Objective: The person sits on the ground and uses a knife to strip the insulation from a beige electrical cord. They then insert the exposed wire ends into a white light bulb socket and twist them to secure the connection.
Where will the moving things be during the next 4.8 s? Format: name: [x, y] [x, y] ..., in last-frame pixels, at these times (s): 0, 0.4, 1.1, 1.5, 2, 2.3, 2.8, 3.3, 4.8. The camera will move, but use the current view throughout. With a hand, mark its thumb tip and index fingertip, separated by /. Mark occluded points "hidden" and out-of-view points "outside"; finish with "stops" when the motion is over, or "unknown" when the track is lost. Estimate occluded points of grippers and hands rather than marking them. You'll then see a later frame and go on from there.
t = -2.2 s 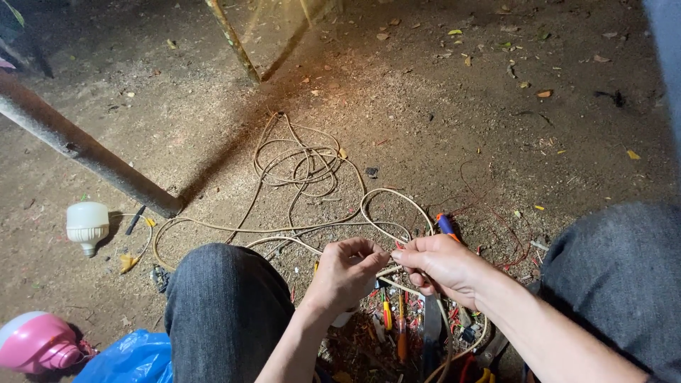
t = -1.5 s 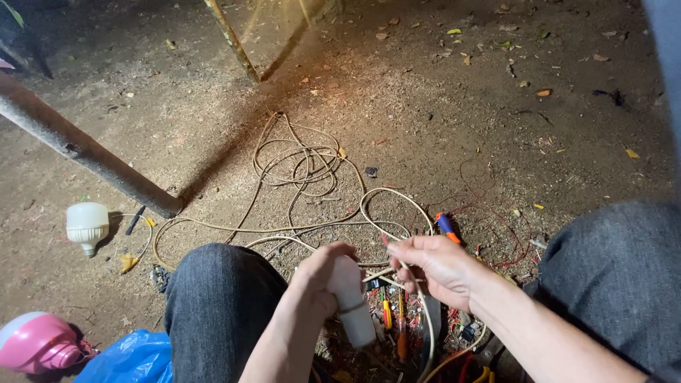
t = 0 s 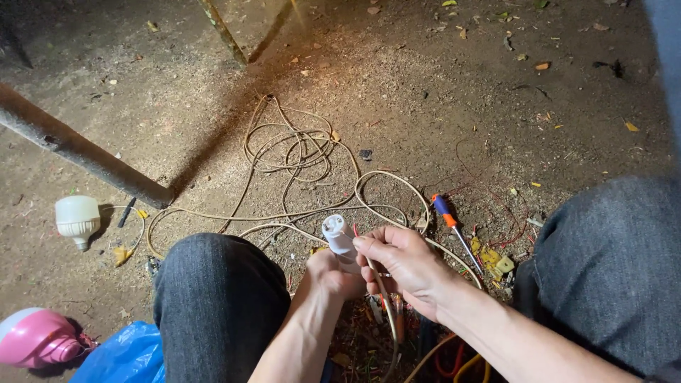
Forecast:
white light bulb with socket: [340, 240] [345, 240] [347, 244] [347, 245] [349, 246] [351, 245] stops
beige electrical cord: [386, 302] [384, 302] [383, 301] [386, 301] [388, 303] [389, 302] [389, 303] [392, 300] [405, 303]
left hand: [337, 248]/[358, 239] [337, 248]/[358, 242] [333, 245]/[358, 238] [333, 244]/[359, 235] [328, 243]/[358, 237] [332, 243]/[361, 237] [340, 248]/[367, 243] [342, 236]/[362, 235] [350, 228]/[365, 235]
right hand: [362, 244]/[360, 249] [358, 242]/[355, 248] [361, 244]/[360, 252] [363, 245]/[362, 251] [365, 246]/[362, 252] [365, 244]/[362, 250] [363, 241]/[357, 247] [369, 238]/[364, 244] [371, 236]/[372, 243]

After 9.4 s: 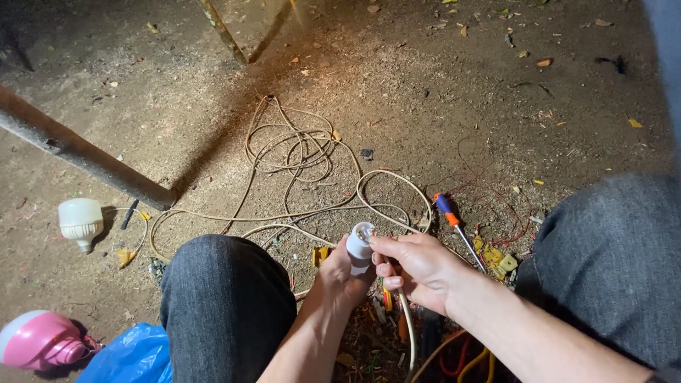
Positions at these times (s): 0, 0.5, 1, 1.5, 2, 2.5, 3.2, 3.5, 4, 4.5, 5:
left hand: [345, 227]/[363, 231] [347, 232]/[364, 236] [343, 224]/[349, 240] [350, 241]/[354, 236] [332, 241]/[354, 243] [333, 239]/[356, 240] [343, 242]/[364, 239] [347, 241]/[364, 235] [343, 220]/[357, 232] [344, 222]/[355, 232] [345, 227]/[358, 237]
right hand: [371, 238]/[375, 252] [373, 236]/[379, 251] [377, 234]/[382, 255] [381, 238]/[375, 252] [375, 246]/[371, 256] [382, 240]/[379, 261] [377, 242]/[373, 259] [379, 240]/[373, 255] [377, 235]/[384, 243] [375, 239]/[385, 239] [382, 239]/[382, 230]

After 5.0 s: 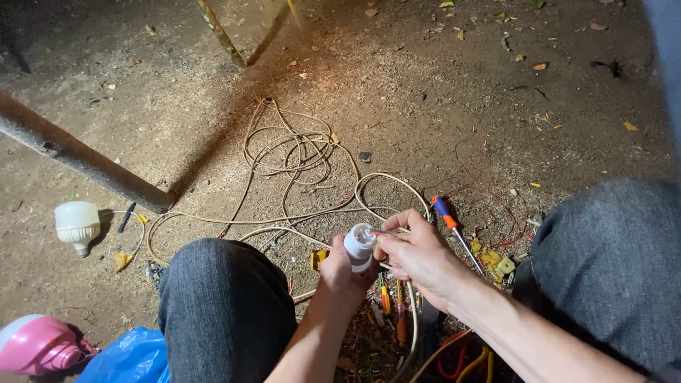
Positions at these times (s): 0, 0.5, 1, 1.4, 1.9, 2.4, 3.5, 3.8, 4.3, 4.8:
white light bulb with socket: [360, 248] [363, 250] [361, 247] [360, 245] [361, 244] [361, 243] [366, 241] [368, 242] [370, 241] [374, 241]
beige electrical cord: [414, 305] [424, 312] [413, 311] [429, 309] [419, 304] [411, 303] [403, 320] stops
left hand: [344, 229]/[357, 239] [346, 231]/[360, 244] [345, 227]/[368, 229] [343, 222]/[363, 227] [343, 226]/[360, 234] [342, 224]/[361, 233] [360, 225]/[364, 233] [355, 221]/[365, 233] [345, 217]/[379, 218] [361, 220]/[379, 220]
right hand: [381, 240]/[381, 231] [386, 234]/[381, 229] [372, 240]/[369, 235] [374, 236]/[372, 230] [381, 228]/[379, 228] [375, 233]/[378, 222] [360, 253]/[367, 224] [360, 251]/[366, 225] [374, 251]/[382, 218] [376, 252]/[383, 221]

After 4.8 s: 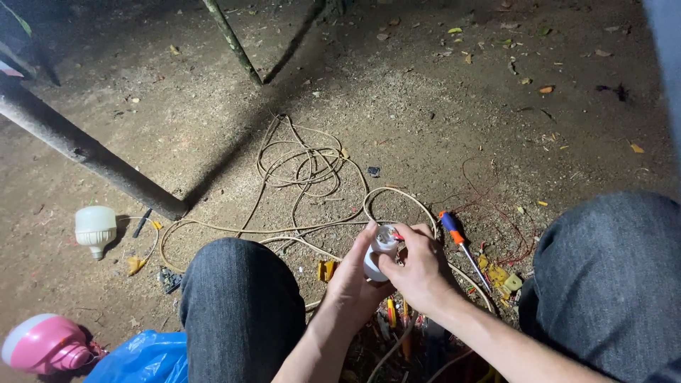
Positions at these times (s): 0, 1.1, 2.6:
white light bulb with socket: [381, 250] [383, 252] [400, 266]
beige electrical cord: [411, 327] [411, 326] [437, 330]
left hand: [370, 228]/[386, 230] [369, 229]/[388, 230] [328, 249]/[339, 257]
right hand: [383, 261]/[390, 231] [384, 263]/[388, 234] [395, 270]/[407, 242]

